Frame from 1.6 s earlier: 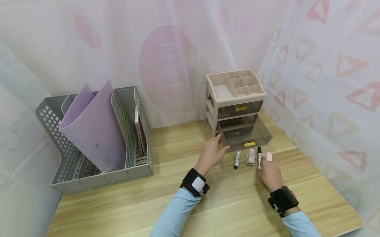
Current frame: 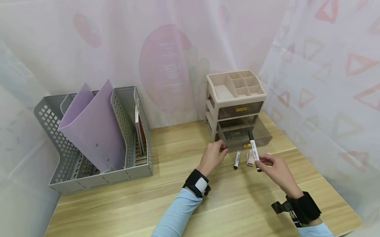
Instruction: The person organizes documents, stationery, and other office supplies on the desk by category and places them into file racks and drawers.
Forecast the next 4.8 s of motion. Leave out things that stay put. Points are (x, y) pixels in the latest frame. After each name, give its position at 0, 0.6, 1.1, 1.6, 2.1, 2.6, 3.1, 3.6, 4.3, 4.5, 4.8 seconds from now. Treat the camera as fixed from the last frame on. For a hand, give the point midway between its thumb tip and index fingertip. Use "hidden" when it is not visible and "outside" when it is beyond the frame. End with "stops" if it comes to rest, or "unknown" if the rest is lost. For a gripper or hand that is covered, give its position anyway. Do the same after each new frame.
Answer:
white marker with black cap: (255, 151) (238, 137) (228, 131) (222, 134) stops
white marker with black cap: (237, 159) (237, 159) (237, 159) (237, 159) (237, 159) (237, 159) (238, 158) (237, 157) (237, 164) (238, 169) (243, 173)
right hand: (249, 158) (236, 144) (226, 138) (222, 140) (223, 140) (232, 142) (232, 164) (232, 161) (237, 170) (241, 176) (244, 181)

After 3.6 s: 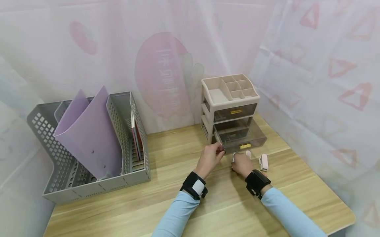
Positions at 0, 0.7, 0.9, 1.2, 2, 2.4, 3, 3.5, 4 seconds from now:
white marker with black cap: (234, 159) (234, 165) (235, 171) (240, 174) (234, 139) (226, 134) (222, 139) stops
left hand: (218, 151) (218, 151) (218, 151) (218, 151) (218, 152) (218, 152) (218, 152) (209, 118) unknown
right hand: (229, 162) (234, 172) (238, 177) (241, 182) (234, 146) (224, 137) (220, 139) (239, 149) unknown

